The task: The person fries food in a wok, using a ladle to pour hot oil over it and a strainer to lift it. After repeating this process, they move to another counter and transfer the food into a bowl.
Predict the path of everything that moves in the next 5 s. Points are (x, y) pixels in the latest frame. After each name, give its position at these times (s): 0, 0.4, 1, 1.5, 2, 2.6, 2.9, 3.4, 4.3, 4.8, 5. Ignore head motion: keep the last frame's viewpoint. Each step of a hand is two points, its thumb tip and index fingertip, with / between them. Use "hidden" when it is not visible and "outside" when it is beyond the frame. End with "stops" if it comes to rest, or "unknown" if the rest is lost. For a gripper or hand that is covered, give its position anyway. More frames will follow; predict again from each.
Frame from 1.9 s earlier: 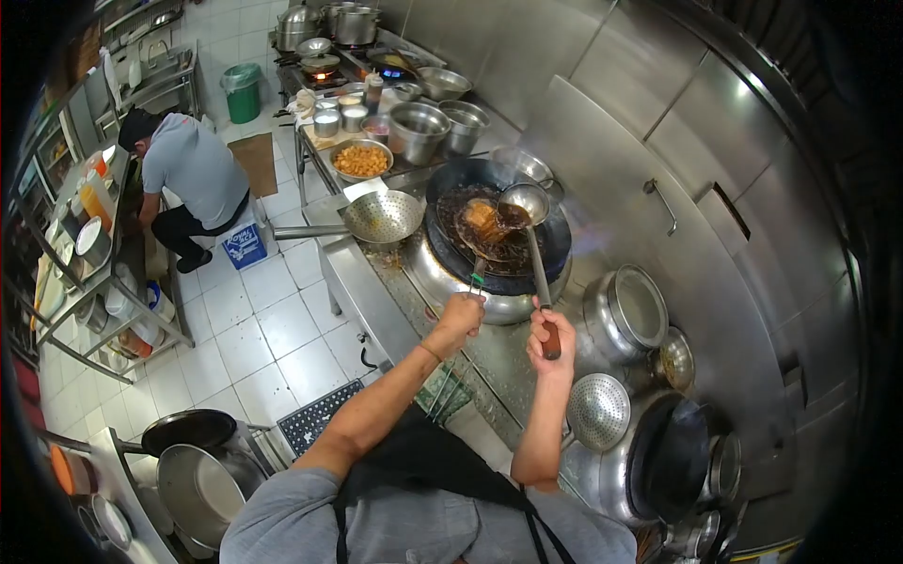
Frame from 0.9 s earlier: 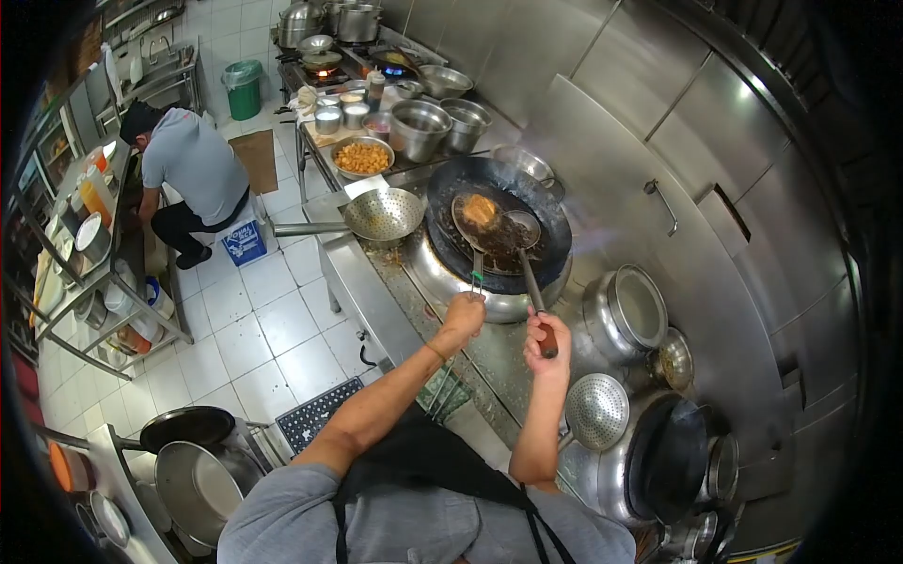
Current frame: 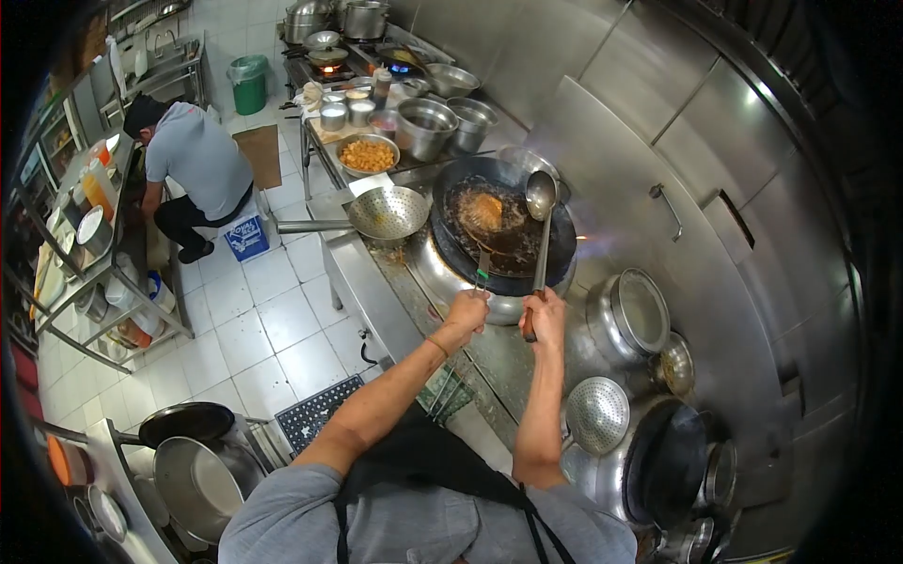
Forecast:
steel ladle with wooden handle: (540, 196) (524, 227) (527, 196) (530, 230) (526, 188) (524, 230) (530, 212) (529, 183) (532, 195) (541, 200) (535, 226)
right hand: (529, 296)/(531, 299) (559, 318)/(546, 310) (542, 298)/(536, 292) (544, 326)/(538, 322) (535, 293)/(530, 287) (546, 327)/(536, 320) (555, 317)/(543, 307) (519, 294)/(521, 290) (547, 295)/(537, 286) (526, 311)/(528, 309) (531, 321)/(529, 320)

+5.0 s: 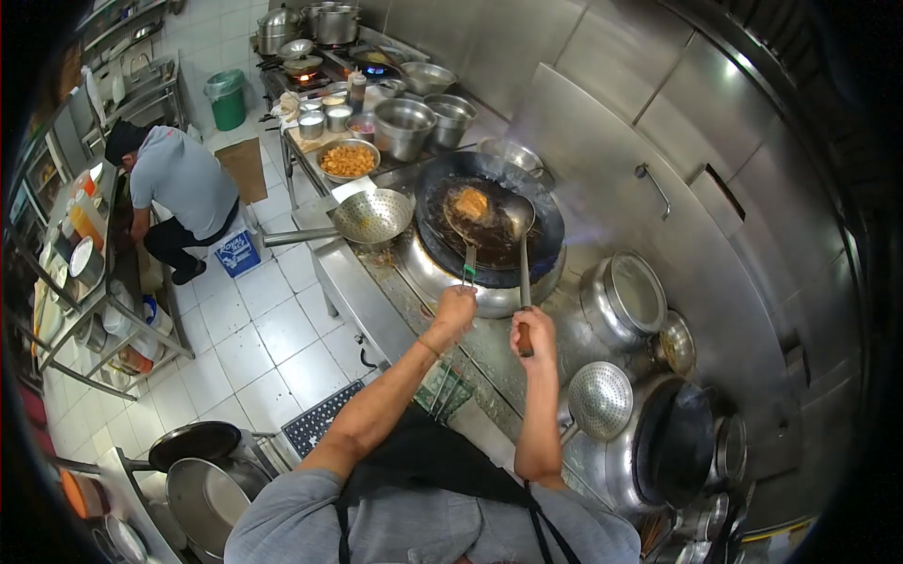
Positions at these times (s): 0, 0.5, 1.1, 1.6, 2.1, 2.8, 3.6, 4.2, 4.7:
steel ladle with wooden handle: (518, 217) (516, 195) (526, 190) (512, 224) (512, 180) (569, 177) (546, 199) (533, 219) (514, 190)
mesh strainer with green-banded handle: (478, 216) (481, 219) (485, 219) (480, 218) (484, 219) (514, 218) (529, 215) (471, 207) (472, 214)
golden piece of fried food: (471, 203) (473, 204) (476, 209) (471, 205) (473, 210) (504, 202) (541, 202) (479, 199) (478, 205)
right hand: (522, 313)/(520, 312) (538, 288)/(530, 282) (517, 304)/(519, 299) (547, 314)/(534, 307) (534, 286)/(527, 277) (537, 308)/(536, 310) (526, 319)/(529, 310) (526, 304)/(523, 307) (533, 271)/(527, 269)

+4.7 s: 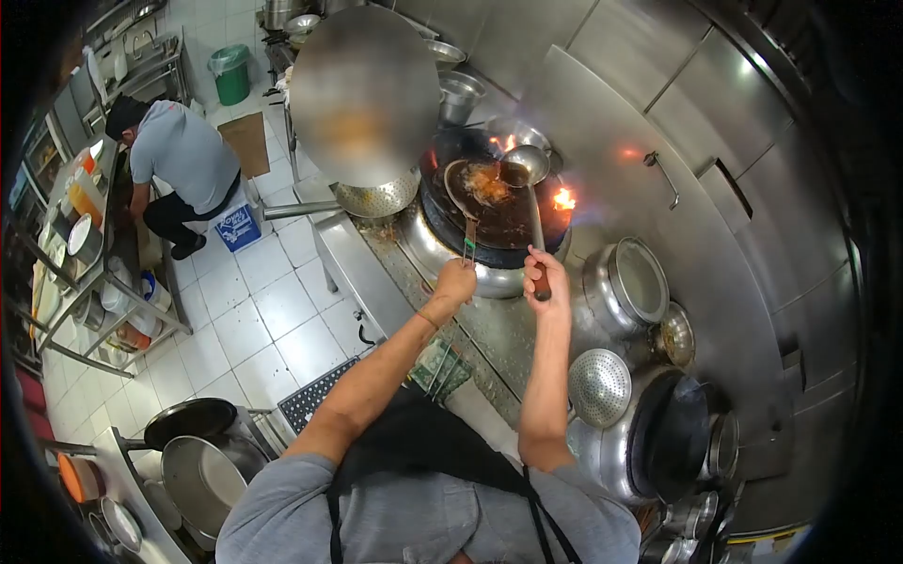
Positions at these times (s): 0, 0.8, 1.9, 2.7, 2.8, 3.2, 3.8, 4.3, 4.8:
steel ladle with wooden handle: (523, 168) (532, 200) (535, 203) (532, 149) (538, 162) (535, 203) (530, 160) (542, 201) (538, 167)
left hand: (473, 263)/(476, 276) (475, 273)/(481, 274) (478, 282)/(483, 282) (476, 282)/(481, 279) (475, 282)/(482, 281) (479, 280)/(483, 281) (484, 273)/(483, 281) (481, 277)/(486, 279) (478, 281)/(483, 276)
right hand: (540, 251)/(533, 249) (546, 279)/(541, 278) (532, 296)/(532, 296) (522, 270)/(522, 266) (522, 277)/(523, 273) (535, 298)/(533, 298) (533, 266)/(532, 266) (535, 296)/(535, 293) (552, 265)/(543, 257)

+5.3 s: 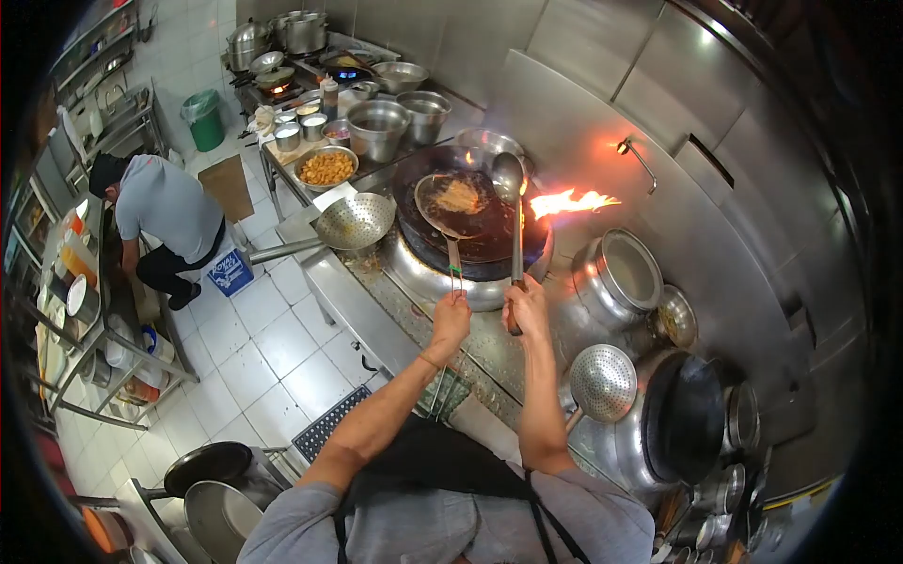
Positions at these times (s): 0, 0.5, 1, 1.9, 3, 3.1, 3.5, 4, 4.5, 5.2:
steel ladle with wooden handle: (508, 178) (500, 204) (492, 165) (493, 183) (498, 202) (498, 192) (492, 160) (506, 214) (496, 185) (519, 157)
right hand: (508, 287)/(508, 284) (538, 288)/(528, 285) (505, 280)/(506, 278) (519, 275)/(513, 271) (533, 283)/(522, 280) (526, 276)/(519, 272) (512, 277)/(511, 274) (530, 299)/(525, 298) (519, 279)/(517, 278) (522, 304)/(525, 278)

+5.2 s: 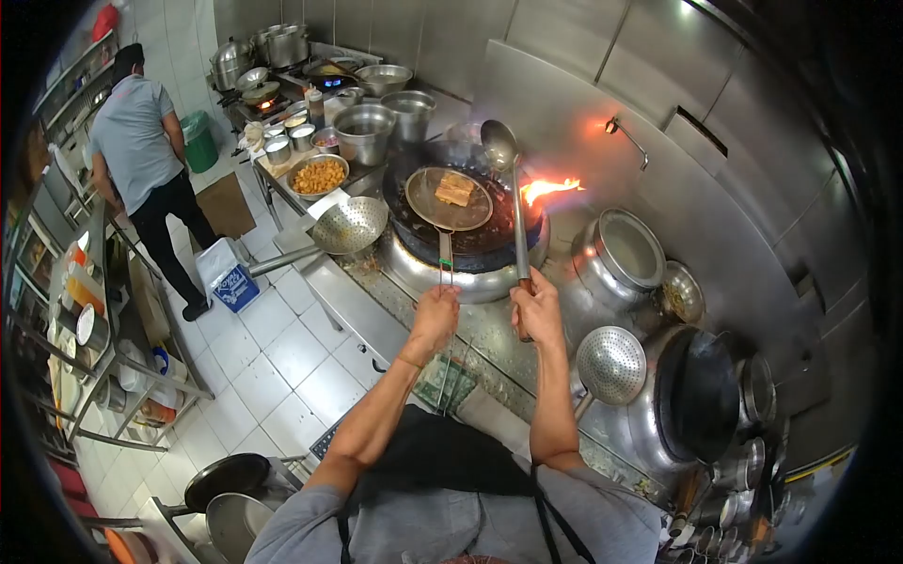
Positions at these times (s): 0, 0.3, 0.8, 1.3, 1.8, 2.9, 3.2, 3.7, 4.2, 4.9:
steel ladle with wooden handle: (498, 145) (506, 159) (497, 181) (499, 185) (493, 180) (484, 215) (477, 213) (474, 168) (480, 210) (467, 164)
mesh strainer with green-banded handle: (449, 199) (479, 180) (483, 198) (443, 198) (440, 199) (437, 217) (437, 216) (433, 219) (431, 212) (431, 208)
golden piece of fried food: (454, 189) (492, 164) (492, 183) (448, 188) (444, 191) (432, 207) (435, 207) (431, 210) (428, 203) (438, 203)
left hand: (453, 290)/(461, 291) (472, 289)/(480, 291) (464, 285)/(471, 288) (449, 278)/(454, 281) (453, 280)/(456, 284) (464, 284)/(469, 291) (467, 287)/(472, 292) (465, 288)/(470, 291) (474, 299)/(471, 300) (458, 291)/(461, 297)
right hand: (515, 292)/(517, 265) (507, 283)/(505, 269) (500, 307)/(505, 288) (498, 296)/(500, 285) (525, 258)/(518, 256) (530, 277)/(531, 281) (542, 262)/(531, 265) (518, 260)/(517, 264) (530, 286)/(527, 290) (524, 246)/(513, 241)

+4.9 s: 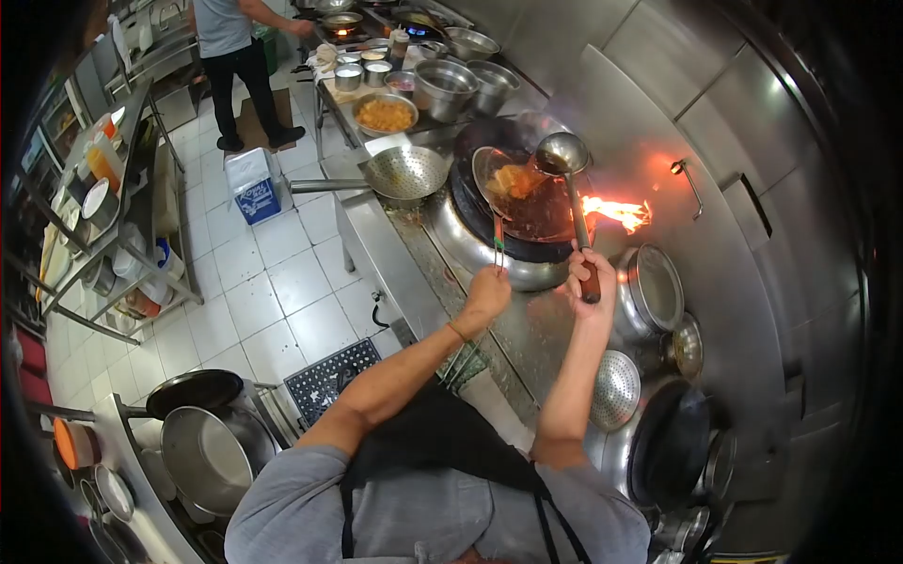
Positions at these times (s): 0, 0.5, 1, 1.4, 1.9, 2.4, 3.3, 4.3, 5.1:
steel ladle with wooden handle: (562, 155) (566, 166) (544, 201) (550, 160) (572, 179) (559, 188) (568, 201) (572, 160) (551, 175)
right hand: (589, 251)/(579, 243) (558, 270)/(559, 271) (598, 289)/(581, 282) (576, 258)/(568, 251) (558, 279)/(560, 280) (601, 281)/(586, 274) (574, 297)/(568, 294) (566, 272)/(567, 271) (588, 272)/(575, 264)

